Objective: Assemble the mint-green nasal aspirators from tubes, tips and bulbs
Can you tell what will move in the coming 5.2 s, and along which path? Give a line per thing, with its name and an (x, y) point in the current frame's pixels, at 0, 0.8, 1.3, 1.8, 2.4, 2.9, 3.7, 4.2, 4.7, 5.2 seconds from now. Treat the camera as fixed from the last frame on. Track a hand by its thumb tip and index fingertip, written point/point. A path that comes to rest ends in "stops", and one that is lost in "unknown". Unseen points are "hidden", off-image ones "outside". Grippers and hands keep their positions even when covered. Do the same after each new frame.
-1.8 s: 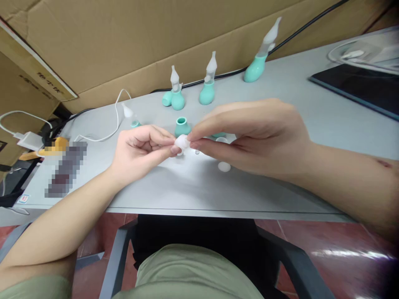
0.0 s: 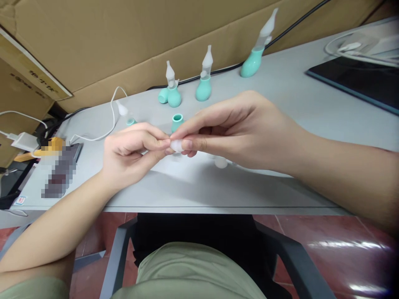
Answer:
white silicone nozzle tip: (176, 146) (182, 168) stops
clear plastic connector tube: (176, 157) (176, 157) (177, 152) (179, 147) (178, 139) (176, 139) (176, 140) (177, 140) (177, 138) (178, 136)
left hand: (179, 151)/(169, 156) (173, 165)/(184, 171) (172, 154)/(185, 147) (174, 151)/(176, 152) (177, 146)/(181, 141) (178, 146)/(180, 142) (179, 145)/(180, 142) (180, 147)/(183, 144) (182, 146)/(183, 142) (179, 139)/(176, 136)
right hand: (175, 150)/(173, 150) (195, 141)/(203, 151) (194, 143)/(207, 151) (190, 144)/(204, 154) (184, 135)/(181, 143) (184, 137)/(183, 143) (182, 136)/(184, 142) (183, 137)/(185, 142) (182, 135)/(185, 137) (181, 134)/(188, 139)

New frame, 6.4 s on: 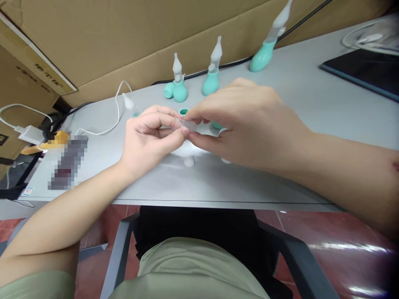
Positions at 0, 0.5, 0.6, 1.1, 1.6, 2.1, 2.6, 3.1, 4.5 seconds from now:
clear plastic connector tube: (188, 126) (211, 83) (212, 80) (210, 91) (203, 100) (201, 107) (202, 110) (201, 112) (197, 116)
mint-green bulb: (184, 113) (184, 113) (184, 113) (180, 117) (181, 136) (183, 137) (183, 138) (183, 136) (179, 137)
left hand: (193, 131)/(188, 130) (187, 125)/(178, 95) (187, 126)/(181, 97) (195, 107)/(189, 105) (205, 122)/(199, 127) (209, 125)/(200, 134) (211, 124)/(198, 137) (215, 129)/(198, 140) (218, 135)/(181, 145)
right hand: (190, 124)/(192, 128) (206, 94)/(185, 79) (209, 92)/(192, 79) (202, 95)/(202, 84) (197, 100)/(201, 89) (184, 113)/(207, 99) (180, 115)/(208, 103) (191, 115)/(210, 109) (189, 122)/(207, 111)

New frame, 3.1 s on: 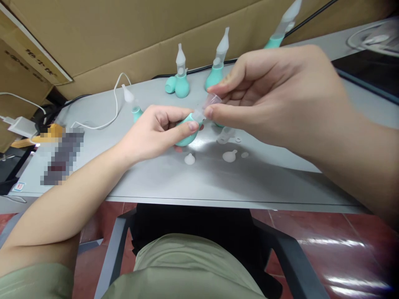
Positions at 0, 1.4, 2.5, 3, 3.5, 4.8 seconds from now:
white silicone nozzle tip: (190, 159) (190, 159) (190, 159) (198, 133) (210, 98) (203, 116)
clear plastic connector tube: (207, 107) (202, 111) (199, 113) (189, 108) (193, 111) (194, 121)
mint-green bulb: (188, 131) (182, 133) (180, 130) (174, 128) stops
left hand: (222, 125)/(201, 137) (224, 132)/(183, 142) (215, 132)/(184, 139) (195, 113)/(189, 117) (203, 115)/(194, 118) (196, 125)/(197, 131)
right hand: (196, 110)/(216, 104) (192, 118)/(213, 106) (187, 121)/(207, 110) (187, 158)/(195, 159) (205, 89)/(213, 93) (198, 115)/(199, 113)

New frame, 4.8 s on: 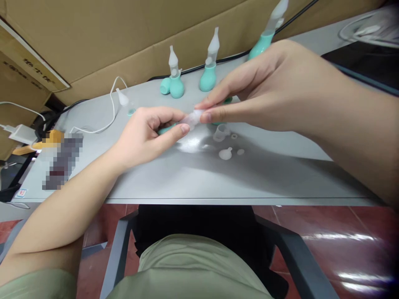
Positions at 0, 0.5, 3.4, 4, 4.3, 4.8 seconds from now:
white silicone nozzle tip: (196, 116) (193, 123) (161, 82) stops
clear plastic connector tube: (188, 121) (187, 127) (164, 93) stops
mint-green bulb: (167, 130) (167, 132) (166, 102) stops
white silicone nozzle tip: (226, 154) (226, 154) (211, 124) (196, 114) (196, 115) (197, 117)
small white valve disc: (241, 151) (241, 151) hidden (206, 109) hidden hidden
left hand: (190, 125)/(192, 131) (186, 131)/(185, 138) (200, 130)/(210, 118) (196, 128)/(197, 107) (195, 122)/(198, 110) (199, 128)/(204, 113)
right hand: (191, 115)/(193, 113) (193, 119)/(193, 123) unknown

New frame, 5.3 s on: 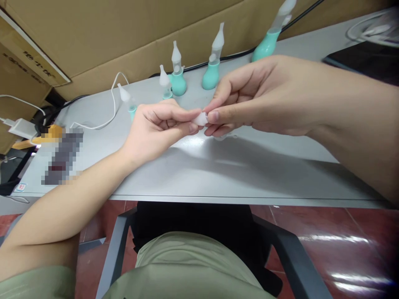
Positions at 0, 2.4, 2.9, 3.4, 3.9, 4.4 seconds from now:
white silicone nozzle tip: (201, 120) (207, 148) stops
clear plastic connector tube: hidden (216, 138) (207, 115) (204, 113) (202, 114) (202, 115)
left hand: (203, 131)/(207, 116) (208, 133)/(212, 140) (207, 120)/(208, 119) (205, 119)/(207, 116) (206, 123)/(205, 117) (208, 122)/(205, 117)
right hand: (189, 118)/(199, 116) (237, 134)/(236, 134) (209, 110)/(216, 113) (204, 106)/(206, 110) (205, 105)/(206, 113) (197, 110)/(203, 111)

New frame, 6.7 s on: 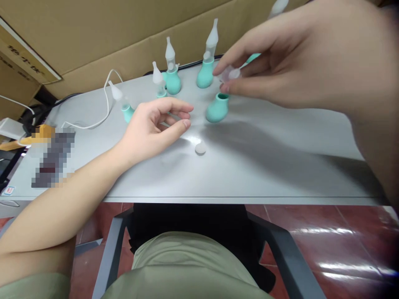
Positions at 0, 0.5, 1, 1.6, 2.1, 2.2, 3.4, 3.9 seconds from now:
clear plastic connector tube: (229, 78) (228, 88) (205, 86) (198, 98) (195, 104) (196, 103) hidden (177, 96)
mint-green bulb: (218, 109) (215, 110) (184, 121) (187, 127) (184, 132) (184, 133) (181, 138) (170, 122)
left hand: (190, 123)/(193, 113) (188, 123)/(192, 111) (209, 112)/(195, 123) (196, 112)/(198, 121) (196, 116)/(194, 129) (200, 121)/(192, 131) (202, 130)/(187, 143) (184, 107)/(182, 106)
right hand: (220, 81)/(220, 70) (219, 95)/(209, 89) (188, 94)/(196, 79) (190, 89)/(208, 88) (184, 104)/(196, 85) (182, 109)/(188, 92) unknown

